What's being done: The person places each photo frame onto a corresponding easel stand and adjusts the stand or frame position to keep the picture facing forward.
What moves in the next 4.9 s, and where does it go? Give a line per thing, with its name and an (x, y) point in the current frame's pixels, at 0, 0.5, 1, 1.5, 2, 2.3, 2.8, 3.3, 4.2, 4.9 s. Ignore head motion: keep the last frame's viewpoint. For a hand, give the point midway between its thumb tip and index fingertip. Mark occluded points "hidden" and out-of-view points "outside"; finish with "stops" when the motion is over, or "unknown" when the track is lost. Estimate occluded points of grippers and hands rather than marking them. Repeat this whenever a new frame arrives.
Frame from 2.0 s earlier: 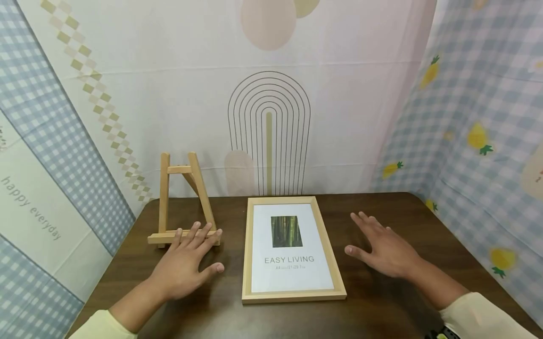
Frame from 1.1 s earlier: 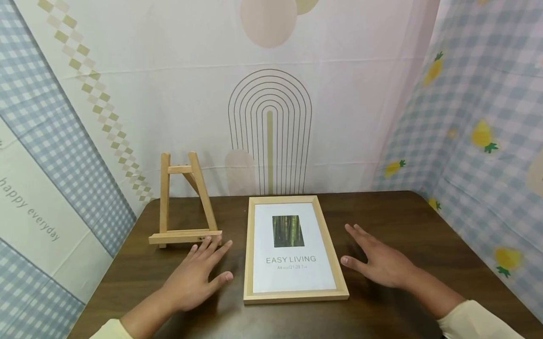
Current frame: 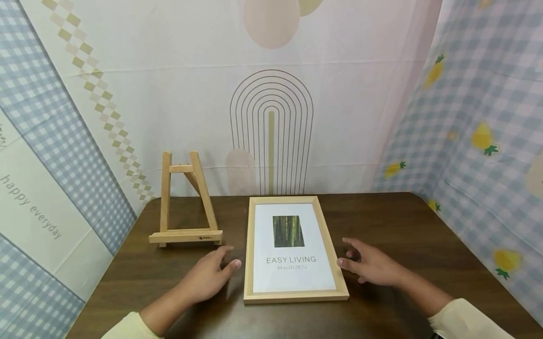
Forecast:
left hand: (239, 253) (245, 256) (249, 259) (257, 265) (254, 264) (252, 262) (250, 259) stops
right hand: (342, 250) (336, 254) (334, 258) (332, 263) (331, 264) (334, 257) (339, 253) stops

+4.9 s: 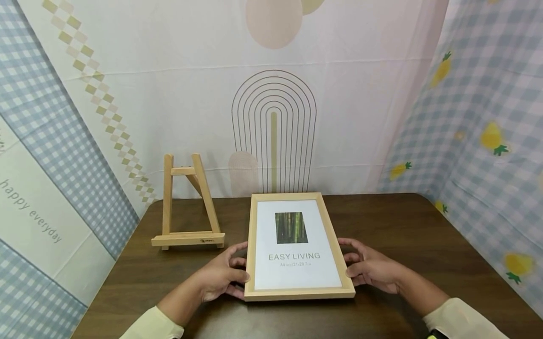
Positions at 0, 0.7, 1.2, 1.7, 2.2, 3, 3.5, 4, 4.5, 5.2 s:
wooden photo frame with EASY LIVING print: (293, 241) (292, 237) (291, 234) (290, 232) (289, 230) (288, 227) (287, 225) (286, 222) stops
left hand: (252, 259) (251, 256) (250, 255) (249, 254) (248, 252) (247, 250) (245, 248) stops
right hand: (343, 254) (341, 251) (340, 249) (339, 247) (338, 246) (336, 244) stops

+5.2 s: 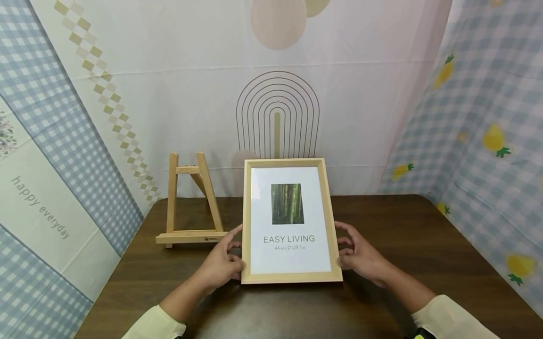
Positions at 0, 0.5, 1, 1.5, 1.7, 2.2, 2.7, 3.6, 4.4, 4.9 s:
wooden photo frame with EASY LIVING print: (288, 218) (289, 218) (288, 216) (288, 215) (287, 215) (286, 214) (287, 212) (285, 210) stops

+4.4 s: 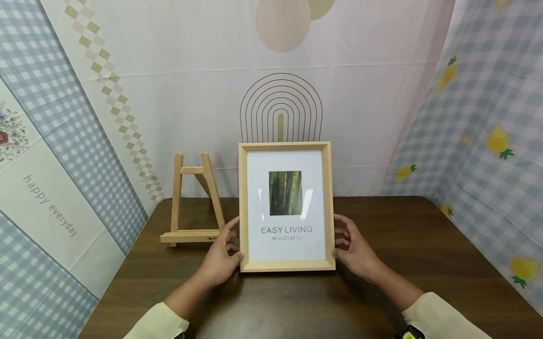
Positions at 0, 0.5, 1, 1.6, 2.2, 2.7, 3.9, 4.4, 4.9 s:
wooden photo frame with EASY LIVING print: (286, 207) (286, 206) (285, 202) (284, 200) (283, 198) (282, 193) (278, 186) (275, 184) (274, 181)
left hand: (244, 235) (243, 234) (242, 231) (241, 229) (240, 226) (239, 223) (234, 216) (232, 215) (230, 213)
right hand: (334, 233) (334, 231) (333, 230) (333, 228) (332, 225) (331, 223) (327, 214) (324, 213) (324, 210)

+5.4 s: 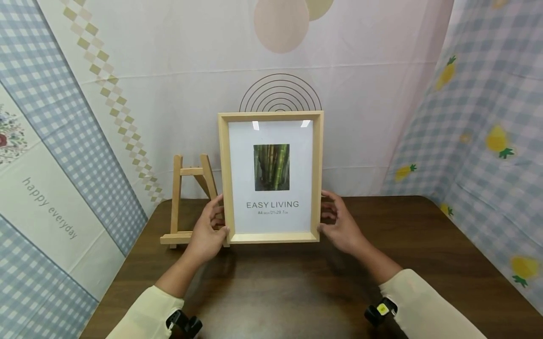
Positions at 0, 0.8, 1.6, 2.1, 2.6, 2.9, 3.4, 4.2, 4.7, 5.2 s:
wooden photo frame with EASY LIVING print: (271, 179) (267, 177) (262, 175) (258, 175) (256, 175) (254, 174) (251, 174) (248, 175) (244, 175) (241, 175)
left hand: (228, 211) (223, 208) (218, 206) (214, 206) (211, 206) (209, 206) (206, 206) (203, 205) (200, 205) (197, 206)
right hand: (322, 209) (317, 206) (311, 205) (308, 205) (305, 205) (303, 204) (300, 204) (298, 203) (295, 203) (291, 203)

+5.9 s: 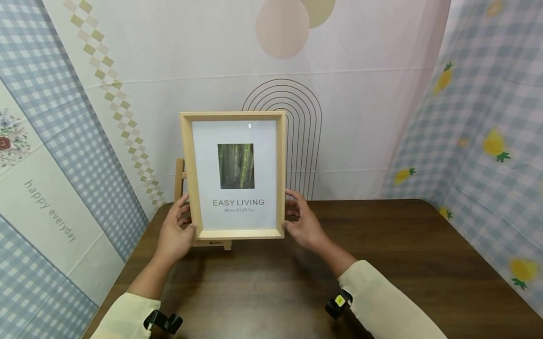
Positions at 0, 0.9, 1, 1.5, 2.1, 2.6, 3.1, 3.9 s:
wooden photo frame with EASY LIVING print: (237, 178) (234, 177) (234, 177) (231, 177) (225, 177) (223, 177) (220, 177) (213, 178)
left hand: (193, 208) (190, 207) (189, 208) (186, 208) (182, 208) (179, 208) (175, 208) (169, 209)
right hand: (286, 206) (284, 205) (283, 205) (281, 205) (276, 206) (273, 205) (271, 205) (264, 206)

